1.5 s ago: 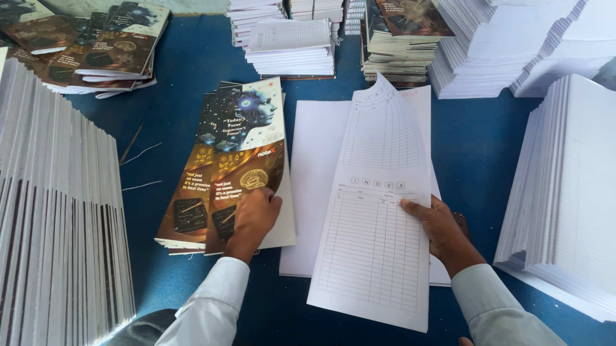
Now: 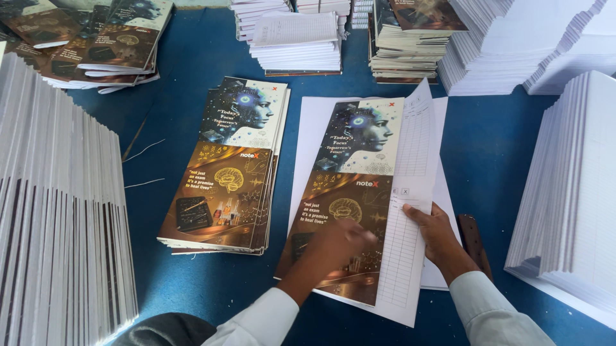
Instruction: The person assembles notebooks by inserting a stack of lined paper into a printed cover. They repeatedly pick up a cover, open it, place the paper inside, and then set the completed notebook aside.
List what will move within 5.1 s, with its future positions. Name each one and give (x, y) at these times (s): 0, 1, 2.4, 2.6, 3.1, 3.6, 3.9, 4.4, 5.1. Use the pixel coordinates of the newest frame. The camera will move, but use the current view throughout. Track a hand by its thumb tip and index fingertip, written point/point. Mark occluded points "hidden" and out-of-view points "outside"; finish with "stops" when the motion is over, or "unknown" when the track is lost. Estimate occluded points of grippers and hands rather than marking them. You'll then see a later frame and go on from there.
printed noteX notebook cover: (345, 187) (353, 174) (363, 178) stops
lined paper bundle with index page: (402, 204) (412, 185) (419, 183) (419, 182) hidden hidden hidden hidden hidden
left hand: (373, 242)/(362, 240) (311, 211)/(307, 185) (305, 187)/(311, 184) (305, 187)/(313, 185) (307, 187)/(312, 185) (310, 187)/(310, 167) (309, 183)/(313, 171) stops
right hand: (406, 207)/(405, 203) (406, 202)/(401, 196) (401, 203)/(394, 194) (402, 203)/(394, 196) (399, 204)/(392, 195) (402, 203)/(394, 197) (400, 204)/(393, 201) stops

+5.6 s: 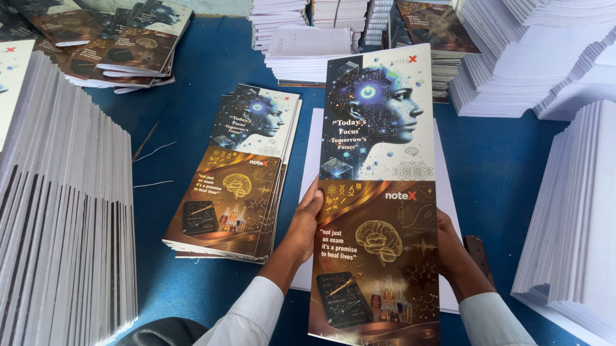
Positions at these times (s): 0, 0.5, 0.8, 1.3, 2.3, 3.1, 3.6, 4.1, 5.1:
printed noteX notebook cover: (376, 187) (376, 188) (375, 188) (375, 187) (372, 187) (349, 192) (266, 172) outside outside
left hand: (319, 190)/(323, 177) (318, 190)/(324, 177) (317, 191)/(322, 178) (323, 192)/(321, 179) (331, 194)/(334, 190) (310, 181)/(312, 172) (232, 139)/(238, 127) outside outside
right hand: (410, 219)/(405, 218) (410, 220)/(405, 217) (410, 222)/(405, 218) (410, 220)/(402, 218) (443, 191)/(415, 190) (399, 203)/(392, 182) (385, 204)/(378, 200) (376, 212)/(378, 213) (373, 245)/(389, 233)

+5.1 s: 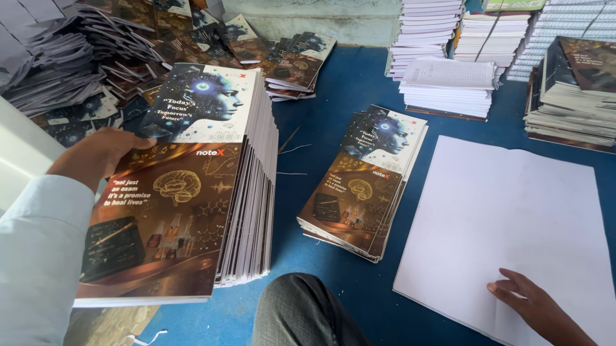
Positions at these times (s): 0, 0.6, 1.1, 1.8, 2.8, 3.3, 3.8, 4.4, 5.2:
left hand: (152, 142)/(132, 147) (154, 139)/(134, 146) (157, 141)/(147, 146) (155, 145)/(136, 130) (156, 143)/(153, 131) (231, 127)/(230, 114) (404, 155)/(404, 149) (406, 251)/(409, 250) (407, 260)/(403, 253)
right hand: (488, 287)/(507, 280) (488, 293)/(506, 283) (486, 295)/(502, 282) (484, 297)/(499, 282) (482, 296)/(496, 279) (483, 296)/(493, 277) (487, 303)/(491, 281) (486, 305)/(494, 289) (485, 304)/(495, 289)

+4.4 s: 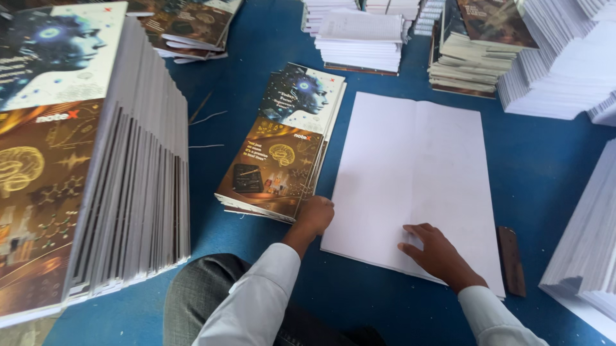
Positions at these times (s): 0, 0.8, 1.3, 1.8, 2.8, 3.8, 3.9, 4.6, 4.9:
left hand: (330, 208)/(334, 207) (332, 217)/(329, 211) (347, 209)/(344, 206) (353, 210)/(346, 205) (355, 208)/(351, 208) (346, 226)/(349, 217) (344, 224)/(346, 214) (342, 225)/(342, 213) (343, 225)/(341, 209)
right hand: (400, 245)/(408, 230) (400, 245)/(409, 230) (386, 243)/(394, 229) (358, 246)/(356, 236) (370, 235)/(368, 236) (390, 220)/(389, 217) (408, 208)/(406, 205) (568, 209)/(602, 192) (615, 228)/outside

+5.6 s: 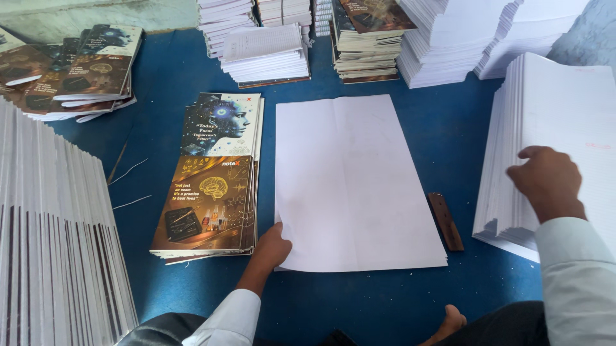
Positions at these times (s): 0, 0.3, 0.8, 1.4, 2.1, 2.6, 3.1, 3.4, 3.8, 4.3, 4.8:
large white index sheet: (347, 178) (347, 179) (345, 179) (346, 180) (343, 182) (342, 189) (320, 186) (312, 183) (325, 185) (346, 182) (316, 186)
folded stack of lined paper: (571, 146) (569, 145) (572, 146) (576, 157) (551, 161) (544, 157) (550, 157) (533, 142) (493, 128) (467, 120) (378, 170)
left hand: (284, 243)/(281, 225) (283, 242)/(280, 225) (282, 244)/(278, 225) (282, 244)/(278, 226) (278, 242)/(275, 228) (280, 239)/(273, 231) (283, 226)/(278, 213) (282, 219)/(273, 204) (291, 206)/(290, 185) (315, 209)/(319, 187) (303, 223)/(309, 198)
right hand: (511, 172)/(530, 158) (511, 177)/(544, 161) (522, 172)/(549, 173) (513, 175)/(545, 182) (553, 179)/(584, 198) (561, 182)/(575, 193) (574, 165)/(579, 159) (555, 148)/(562, 137) (513, 136)/(513, 125) (470, 133)/(469, 120) (393, 173)/(395, 160)

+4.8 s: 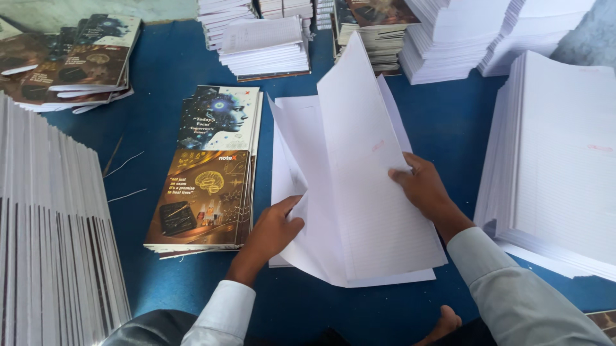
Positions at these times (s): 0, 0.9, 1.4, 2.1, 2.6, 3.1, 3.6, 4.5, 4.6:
large white index sheet: (313, 183) (315, 185) (317, 186) (317, 185) (337, 175) (351, 190) (352, 190) (345, 182) (344, 179)
folded stack of lined paper: (375, 168) (372, 178) (373, 180) (373, 180) (376, 182) (386, 213) (390, 262) hidden hidden
left hand: (299, 220)/(305, 195) (297, 220)/(299, 199) (299, 221)/(300, 198) (302, 221)/(302, 198) (340, 213)/(343, 205) (368, 224)/(370, 226) (313, 205)/(310, 198) (303, 184)/(310, 188) (305, 183)/(311, 188)
right hand: (391, 171)/(394, 159) (388, 181)/(393, 171) (389, 181)/(394, 171) (388, 183)/(394, 172) (388, 185)/(392, 177) (378, 197)/(378, 193) (373, 193)/(376, 195) (373, 188)/(364, 186) (373, 187)/(364, 184)

